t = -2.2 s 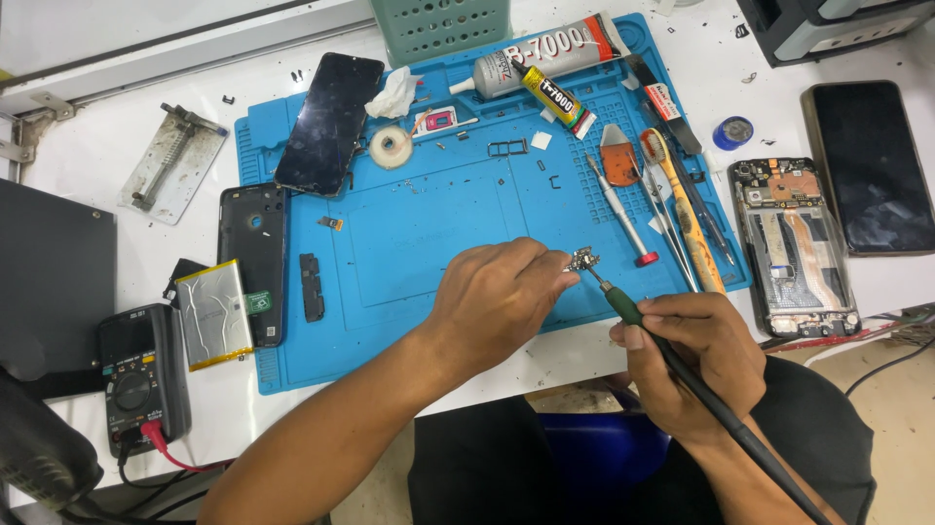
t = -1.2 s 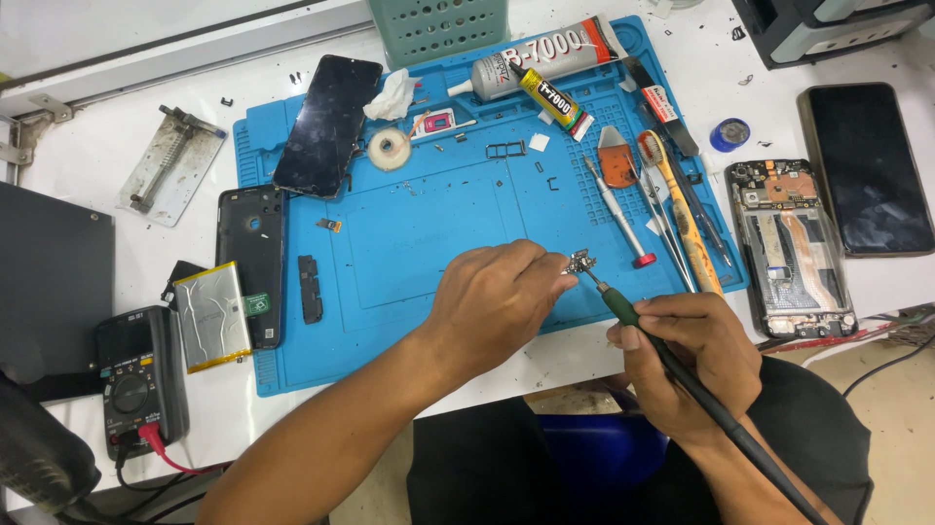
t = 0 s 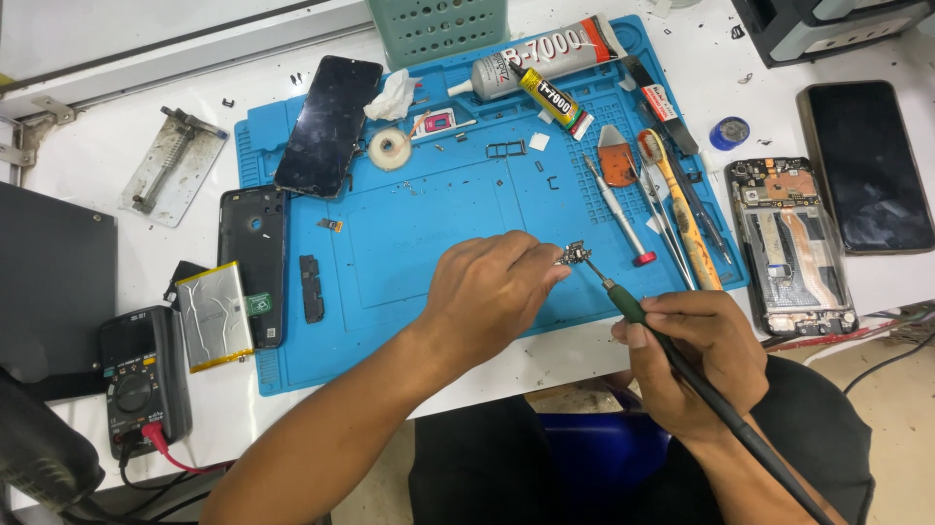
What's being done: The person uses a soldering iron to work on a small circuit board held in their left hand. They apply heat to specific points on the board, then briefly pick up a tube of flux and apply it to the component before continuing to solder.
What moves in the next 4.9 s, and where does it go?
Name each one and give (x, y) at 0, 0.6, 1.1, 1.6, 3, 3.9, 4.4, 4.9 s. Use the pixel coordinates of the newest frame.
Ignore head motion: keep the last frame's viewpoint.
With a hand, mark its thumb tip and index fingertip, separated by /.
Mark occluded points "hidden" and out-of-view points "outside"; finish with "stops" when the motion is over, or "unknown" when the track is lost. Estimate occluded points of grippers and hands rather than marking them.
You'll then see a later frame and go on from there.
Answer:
small circuit board: (573, 254) (577, 254) (581, 255) (582, 258) (582, 259) (567, 278) (560, 289) (566, 290)
green and black soldering iron: (691, 373) (719, 371) (715, 371) (711, 370) (712, 368) (719, 363) (714, 378) (708, 382)
left hand: (566, 269)/(552, 259) (560, 256)/(555, 255) (566, 262)/(558, 255) (569, 262)/(558, 259) (573, 266)/(556, 265) (560, 280)/(516, 302) (557, 301)/(534, 301) (555, 295)/(532, 304)
right hand: (636, 328)/(659, 322) (675, 331)/(691, 314) (668, 330)/(681, 319) (666, 332)/(681, 319) (663, 328)/(674, 317) (658, 307)/(670, 310) (641, 330)/(651, 329) (632, 330)/(644, 331)

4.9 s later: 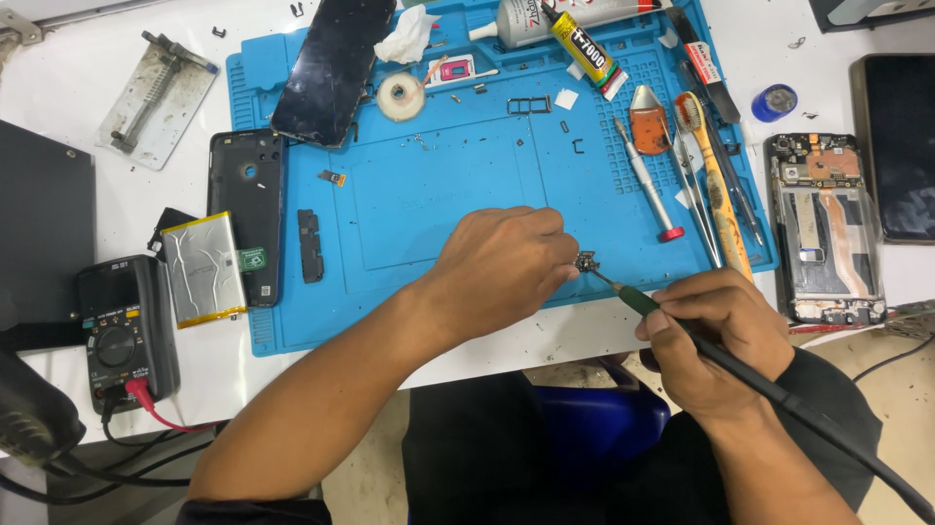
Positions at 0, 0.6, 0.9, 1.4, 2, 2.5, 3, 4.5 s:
green and black soldering iron: (733, 366) (735, 365) (736, 362) (737, 360) (763, 357) (765, 359) (736, 371) (738, 369)
left hand: (572, 267)/(546, 275) (573, 265)/(545, 276) (572, 268)/(547, 275) (572, 270)/(549, 275) (572, 250)/(529, 275) (565, 237)/(533, 267) (568, 237)/(534, 264) (575, 234)/(554, 256)
right hand: (656, 308)/(666, 310) (652, 309)/(664, 312) (659, 305)/(665, 310) (662, 301)/(666, 313) (698, 299)/(702, 306) (701, 306)/(713, 309) (671, 325)/(686, 317) (677, 318)/(687, 313)

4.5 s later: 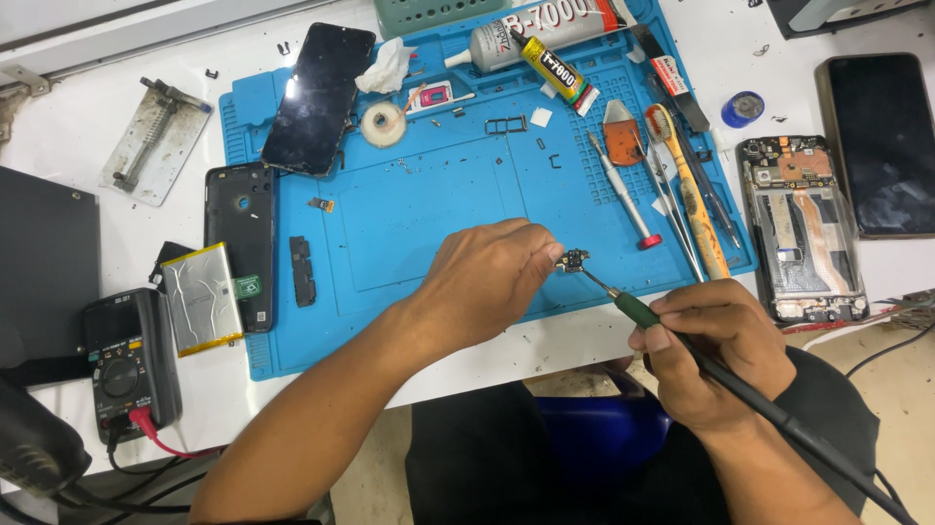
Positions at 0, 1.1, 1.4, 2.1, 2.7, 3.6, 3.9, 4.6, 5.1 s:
green and black soldering iron: (719, 373) (716, 373) (714, 375) (727, 363) (718, 371) (702, 371) (697, 370) (706, 367) (720, 363)
right hand: (656, 326)/(667, 320) (651, 339)/(671, 324) (647, 338)/(667, 325) (660, 320)/(669, 315) (645, 330)/(667, 322) (631, 330)/(655, 328) (629, 332)/(655, 327) (631, 329)/(658, 322) (646, 319)/(658, 318)

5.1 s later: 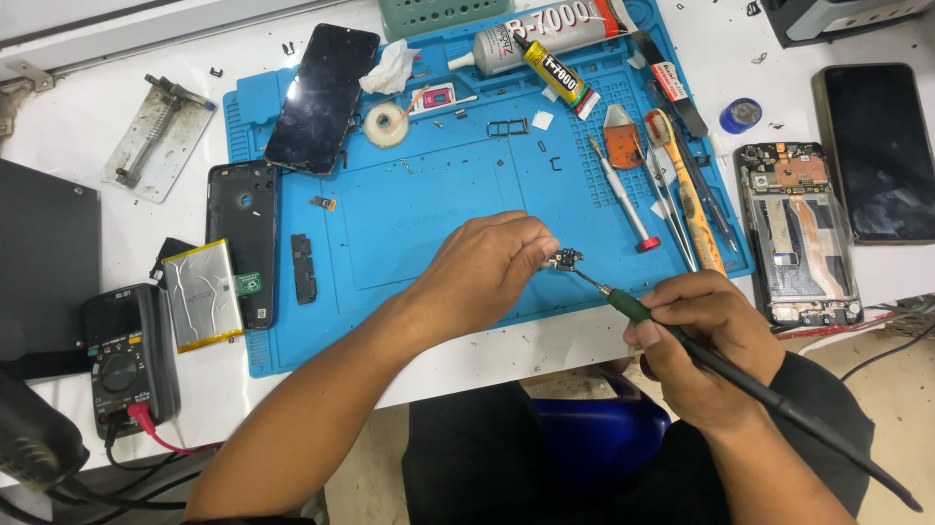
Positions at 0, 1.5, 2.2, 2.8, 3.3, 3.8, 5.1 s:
small circuit board: (564, 260) (565, 250) (583, 244) stops
left hand: (552, 239)/(536, 271) (552, 234)/(525, 273) (571, 258)/(579, 266) stops
right hand: (644, 320)/(656, 320) (645, 318)/(652, 316) (673, 307)/(688, 301) stops

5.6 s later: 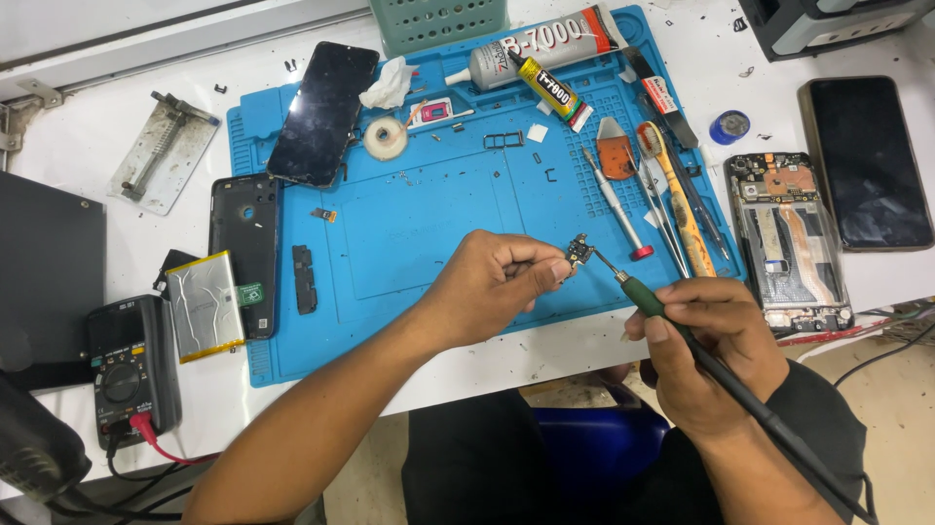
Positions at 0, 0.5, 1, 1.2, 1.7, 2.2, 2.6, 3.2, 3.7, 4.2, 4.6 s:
small circuit board: (579, 251) (574, 247) (574, 253) (574, 254) (574, 255) (568, 259) (555, 256) (525, 262) (502, 267) (529, 290) (551, 248)
green and black soldering iron: (709, 363) (703, 367) (701, 369) (702, 370) (704, 370) (700, 366) (734, 371) (848, 400) outside outside (774, 406)
left hand: (566, 267)/(573, 278) (561, 262)/(569, 277) (558, 264)/(559, 282) (561, 265)/(560, 282) (560, 264)/(560, 283) (559, 268)/(554, 290) (539, 263)/(522, 284) (538, 270)/(493, 288) (539, 267)/(500, 273) (550, 265)/(504, 289) (545, 254)/(533, 262)
right hand: (658, 317)/(674, 314) (657, 325)/(674, 317) (652, 325)/(668, 319) (652, 329)/(666, 318) (653, 329)/(668, 321) (653, 328)/(670, 321) (678, 326)/(692, 316) (812, 356)/(791, 372) outside (913, 421)/outside (724, 340)/(747, 356)

